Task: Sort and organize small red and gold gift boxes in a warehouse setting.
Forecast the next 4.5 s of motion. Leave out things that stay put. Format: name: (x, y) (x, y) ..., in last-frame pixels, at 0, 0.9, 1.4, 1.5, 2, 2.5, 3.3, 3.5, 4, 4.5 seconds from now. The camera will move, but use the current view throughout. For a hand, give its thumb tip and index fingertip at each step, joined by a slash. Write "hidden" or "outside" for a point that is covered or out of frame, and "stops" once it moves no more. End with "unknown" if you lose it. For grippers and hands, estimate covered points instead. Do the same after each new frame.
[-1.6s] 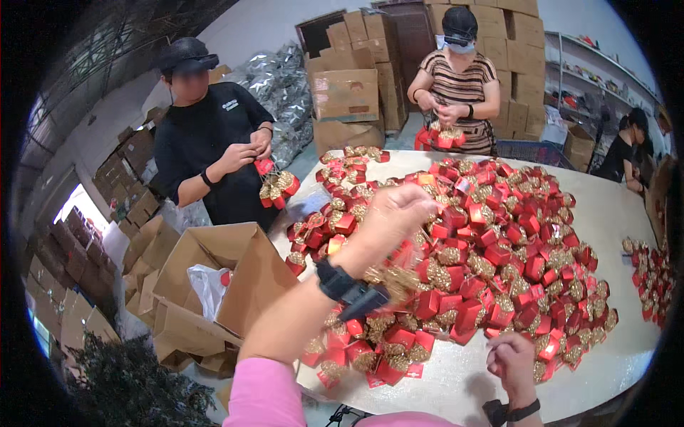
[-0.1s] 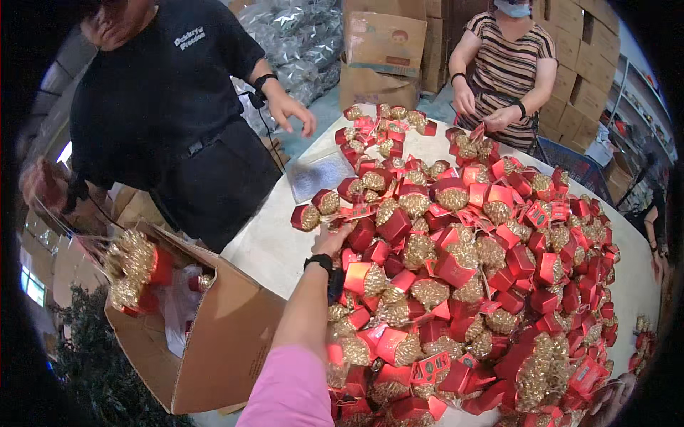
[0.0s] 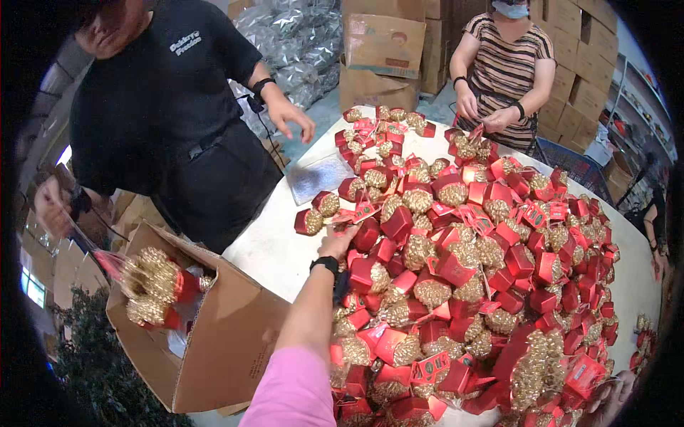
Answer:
bunch of red and gold gift boxes: (534, 368) (447, 342) (351, 300) (306, 266) (284, 286) (303, 294) stops
bunch of red and gold gift boxes: hidden hidden hidden hidden hidden (397, 408) (397, 408) (402, 403) (402, 407) (391, 426)
left hand: (354, 228)/(332, 220) (383, 228)/(370, 219) (359, 332)/(355, 315) (347, 367)/(349, 352) (311, 402)/(309, 393) (347, 424)/(318, 394) outside/(378, 422) outside/(401, 414) outside/(409, 423) outside

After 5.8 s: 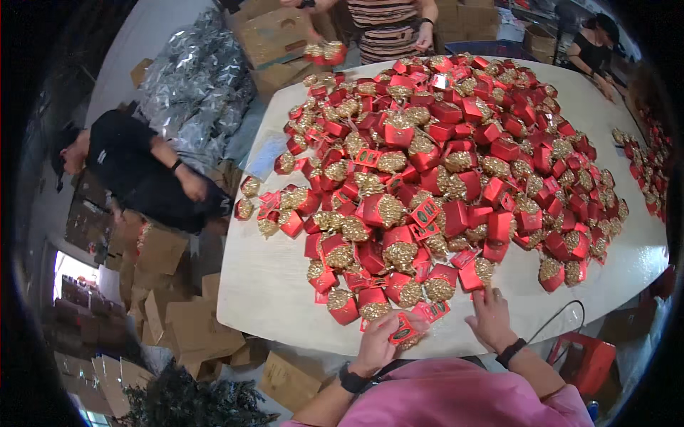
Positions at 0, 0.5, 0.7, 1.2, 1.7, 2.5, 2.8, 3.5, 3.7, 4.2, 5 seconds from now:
bunch of red and gold gift boxes: (406, 331) (369, 322) (367, 322) (383, 331) (425, 304) (388, 343) (355, 368) (350, 364) (358, 361) (356, 353) (358, 347)
left hand: (391, 318)/(409, 314) (351, 304)/(387, 316) (348, 303)/(387, 316) (362, 311)/(399, 321) (402, 305)/(435, 291) (368, 349)/(377, 339) (333, 370)/(343, 364) (332, 371)/(339, 368) (300, 363)/(339, 360) (301, 350)/(344, 349) (295, 338)/(339, 340)
right hand: (470, 316)/(476, 295) (469, 296)/(471, 290) (471, 293)/(472, 286) (474, 289)/(475, 289) (473, 308)/(469, 313) (421, 336)/(424, 342) (385, 340)/(380, 333) (391, 328)/(388, 322) (395, 316)/(395, 315) (397, 329)/(396, 326) (417, 352)/(404, 333)

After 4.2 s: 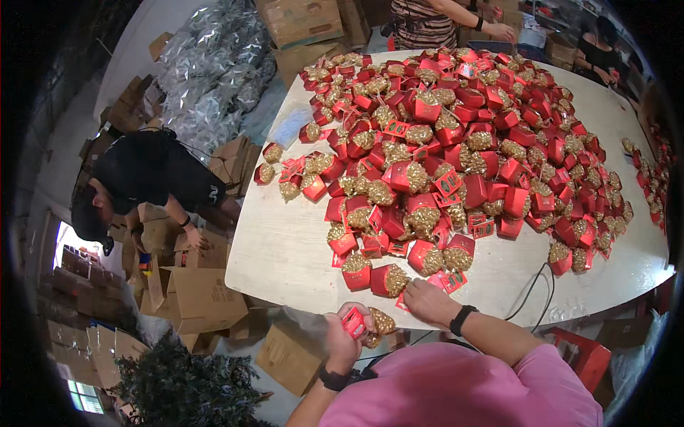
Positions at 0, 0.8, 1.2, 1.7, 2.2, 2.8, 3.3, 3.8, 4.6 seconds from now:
bunch of red and gold gift boxes: (371, 325) (376, 316) (377, 317) (395, 306) (411, 323) (398, 322) (396, 313) (403, 309) (414, 311)
left hand: (322, 311)/(365, 313) (317, 297)/(361, 303) (320, 288)/(359, 299) (350, 278)/(389, 288) (376, 290)/(419, 289) (403, 317)/(406, 310) (407, 332)/(403, 315) (411, 320)/(404, 304) (379, 261)/(404, 268)
right hand: (414, 302)/(413, 298) (430, 329)/(420, 308) (418, 309)/(415, 298) (406, 329)/(397, 326) (414, 307)/(411, 296) (455, 300)/(456, 291) (449, 289)/(453, 277) (496, 256)/(494, 251) (432, 324)/(424, 319)

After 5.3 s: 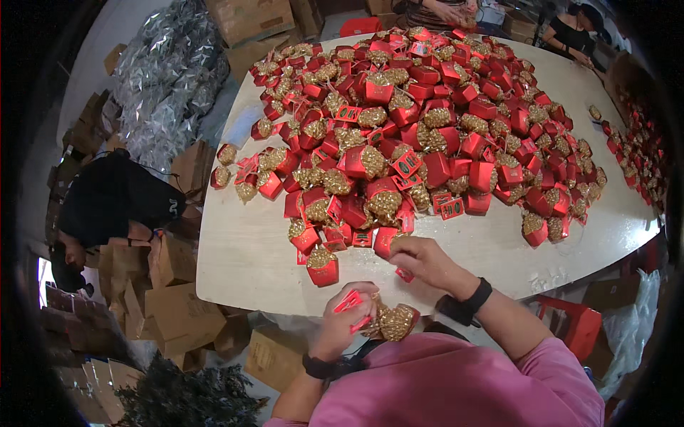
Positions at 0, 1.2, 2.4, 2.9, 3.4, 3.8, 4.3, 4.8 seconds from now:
bunch of red and gold gift boxes: (385, 319) (389, 316) (337, 336) (345, 334) (353, 321) (371, 307) (360, 318) (368, 303)
left hand: (368, 303)/(372, 288) (339, 299)/(370, 296) (322, 335)/(326, 326) (332, 328)/(337, 322) (307, 303)/(336, 295) (299, 286)/(347, 286) (292, 302)/(326, 303) (315, 292)/(334, 288)
right hand: (394, 268)/(396, 263) (413, 316)/(409, 311) (398, 296)/(384, 279) (395, 257)/(391, 249) (398, 254)/(394, 247) (402, 255)/(399, 253) (380, 256)/(380, 250) (391, 270)/(390, 267)

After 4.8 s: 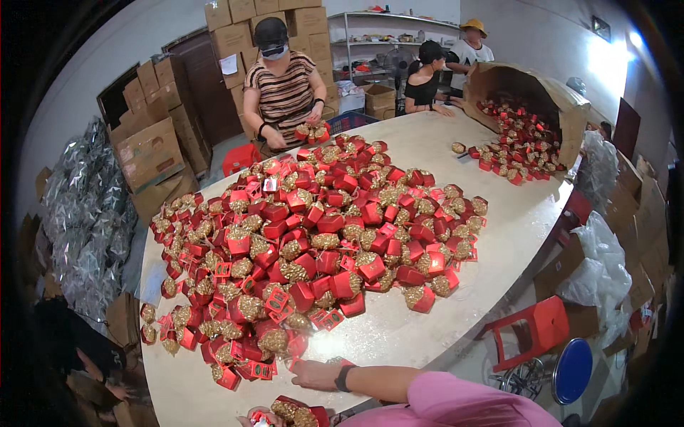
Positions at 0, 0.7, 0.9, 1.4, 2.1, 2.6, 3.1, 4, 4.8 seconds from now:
bunch of red and gold gift boxes: (293, 414) (297, 414) (296, 415) (301, 408) (319, 400) (325, 404) (334, 402) (337, 401) (342, 398)
left hand: (245, 416)/(260, 409) (263, 414)/(263, 408) (266, 412)/(265, 407) (238, 400)/(269, 397) (254, 376)/(294, 362) (309, 382)/(308, 366) (317, 380)/(310, 361) (327, 378)/(321, 360) (340, 388)/(334, 369)
right hand: (306, 383)/(305, 380) (314, 381)/(314, 379) (318, 380)/(315, 377) (328, 352)/(332, 348) (297, 382)/(297, 374) (304, 376)/(291, 363) (319, 395)/(288, 366) (330, 394)/(300, 377) (331, 386)/(304, 376)

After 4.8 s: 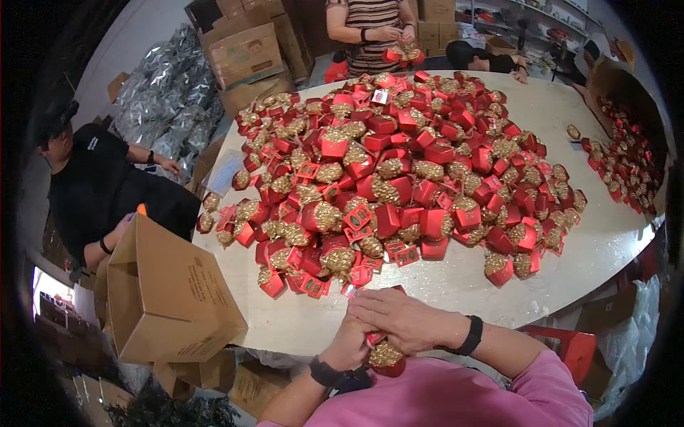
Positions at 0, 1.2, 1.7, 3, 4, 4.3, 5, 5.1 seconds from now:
bunch of red and gold gift boxes: (385, 346) (386, 344) (387, 341) (394, 324) (390, 328) (391, 328) (412, 332) (412, 331)
left hand: (385, 333)/(389, 311) (380, 334)/(391, 310) (374, 316)/(376, 308) (383, 308)/(384, 305) (380, 311)/(383, 308) (380, 310)/(383, 307) (417, 316)/(422, 310) (424, 319)/(428, 313)
right hand: (380, 330)/(358, 310) (377, 321)/(368, 311) (385, 304)/(381, 298) (531, 282)/(529, 283) (580, 266)/(579, 265) (575, 259)/(574, 260) (569, 260)/(562, 261) (570, 269)/(560, 267)

